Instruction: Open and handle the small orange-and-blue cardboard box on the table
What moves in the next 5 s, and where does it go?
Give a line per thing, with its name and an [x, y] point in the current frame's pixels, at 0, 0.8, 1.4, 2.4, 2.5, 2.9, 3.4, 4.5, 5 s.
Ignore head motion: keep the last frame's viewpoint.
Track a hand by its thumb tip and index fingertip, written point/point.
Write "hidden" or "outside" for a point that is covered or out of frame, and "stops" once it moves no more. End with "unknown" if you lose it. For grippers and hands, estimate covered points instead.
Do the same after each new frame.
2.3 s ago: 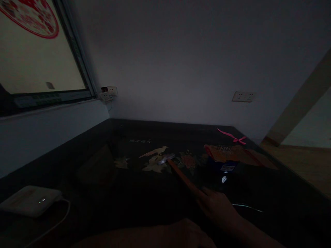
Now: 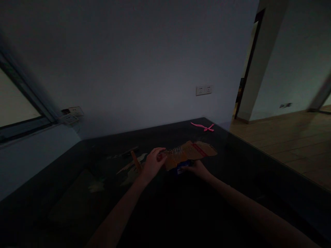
small blue box: [183, 167] [171, 181] stops
torn orange-brown cardboard piece: [188, 153] [176, 166] [178, 165] stops
left hand: [165, 157]/[165, 151] [159, 165]/[159, 164] [159, 165]/[160, 164] [101, 202]/[102, 202] [102, 204]/[105, 204] [100, 212]/[106, 211] unknown
right hand: [182, 167]/[182, 157] [179, 166]/[175, 160] [166, 168]/[163, 152] stops

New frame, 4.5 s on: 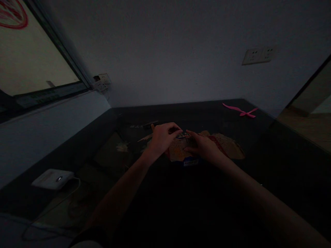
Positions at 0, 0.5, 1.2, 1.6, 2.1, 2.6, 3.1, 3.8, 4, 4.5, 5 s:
left hand: [181, 132]/[180, 133] [122, 161]/[122, 161] [120, 162]/[121, 161] [154, 147]/[157, 145] [186, 140]/[189, 139] [188, 140]/[189, 140] [155, 139]/[154, 138] [119, 171]/[123, 168] [118, 166]/[121, 162] [180, 140]/[182, 137] [189, 138]/[192, 138]

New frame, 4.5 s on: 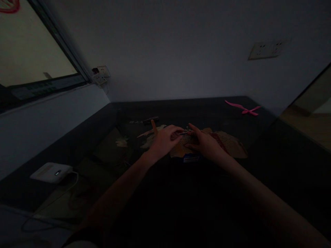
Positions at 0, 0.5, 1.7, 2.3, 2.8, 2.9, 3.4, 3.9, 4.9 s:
small blue box: [189, 158] [189, 158] [189, 158] [189, 158] [189, 158] [189, 158] [189, 158] [189, 158] [127, 137]
torn orange-brown cardboard piece: [203, 145] [203, 145] [203, 145] [203, 145] [203, 145] [203, 145] [200, 140] [196, 143] [135, 124]
left hand: [181, 137]/[184, 133] [190, 135]/[193, 135] [120, 157]/[119, 156] [119, 157]/[119, 155] [148, 141]/[150, 136] [181, 151]/[180, 128] [194, 156]/[199, 122] [190, 159]/[200, 130] [124, 135]/[129, 117]
right hand: [188, 144]/[188, 124] [188, 144]/[189, 126] [187, 143]/[186, 135] [187, 143]/[185, 136] [187, 143]/[184, 134] [188, 143]/[185, 132] [203, 145]/[197, 130] [207, 157]/[199, 135] [185, 147]/[183, 141]

